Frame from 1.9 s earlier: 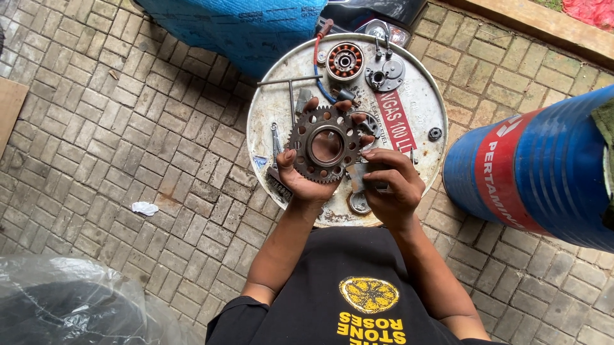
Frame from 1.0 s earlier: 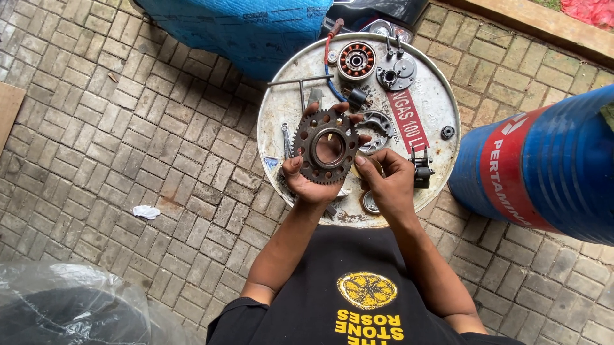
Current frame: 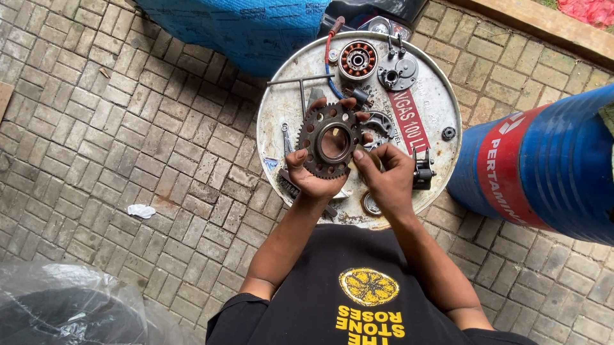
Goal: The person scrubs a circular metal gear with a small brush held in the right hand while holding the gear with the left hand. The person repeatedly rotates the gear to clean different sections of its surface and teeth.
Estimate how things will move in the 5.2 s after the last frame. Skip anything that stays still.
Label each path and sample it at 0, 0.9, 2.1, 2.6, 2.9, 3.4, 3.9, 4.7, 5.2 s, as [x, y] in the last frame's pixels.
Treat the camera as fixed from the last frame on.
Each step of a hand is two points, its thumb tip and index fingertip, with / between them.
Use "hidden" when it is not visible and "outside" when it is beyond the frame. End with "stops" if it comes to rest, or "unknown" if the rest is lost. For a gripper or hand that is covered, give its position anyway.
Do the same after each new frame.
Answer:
round toothed metal gear with holes: [332, 141] [326, 142] [324, 135] [325, 134] [326, 132] [324, 130] [327, 133] stops
small flat brownish scrubber: [373, 161] [370, 165] [358, 165] [353, 169] [352, 174] [371, 175] [377, 161] [361, 168] [371, 164]
left hand: [303, 155]/[320, 101] [297, 154]/[316, 102] [294, 145]/[313, 94] [294, 145]/[315, 94] [295, 144]/[317, 91] [294, 140]/[313, 89] [297, 138]/[318, 89] [299, 142]/[319, 91] [300, 145]/[320, 91]
right hand: [355, 151]/[362, 165] [347, 156]/[357, 164] [340, 157]/[352, 171] [339, 158]/[354, 171] [338, 162]/[353, 174] [358, 154]/[357, 170] [370, 149]/[372, 163] [347, 156]/[353, 173] [349, 157]/[354, 167]

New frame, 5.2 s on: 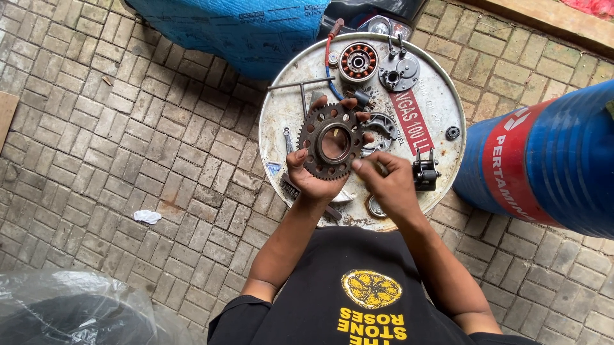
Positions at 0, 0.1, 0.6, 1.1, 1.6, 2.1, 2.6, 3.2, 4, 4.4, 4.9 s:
round toothed metal gear with holes: [332, 142] [332, 140] [331, 140] [331, 140] [332, 141] [343, 146] [348, 152] [368, 147] [391, 149] [394, 132] [383, 133]
small flat brownish scrubber: [375, 169] [377, 166] [374, 168] [371, 173] [372, 174] [381, 176] [388, 175] [401, 178] [425, 175] [419, 165] [440, 154]
left hand: [303, 152]/[321, 98] [304, 153]/[321, 97] [303, 152]/[321, 98] [302, 153]/[322, 98] [303, 151]/[324, 99] [314, 152]/[336, 105] [317, 158]/[342, 109] [336, 156]/[357, 105] [361, 161]/[375, 110] [363, 146]/[381, 92] [354, 134]/[372, 91]
right hand: [353, 163]/[357, 172] [356, 160]/[360, 170] [352, 161]/[357, 171] [345, 165]/[351, 175] [346, 168]/[353, 179] [355, 171]/[362, 183] [364, 166]/[371, 182] [370, 176]/[382, 188] [399, 175]/[409, 187] [398, 160]/[408, 170] [416, 152]/[421, 156]

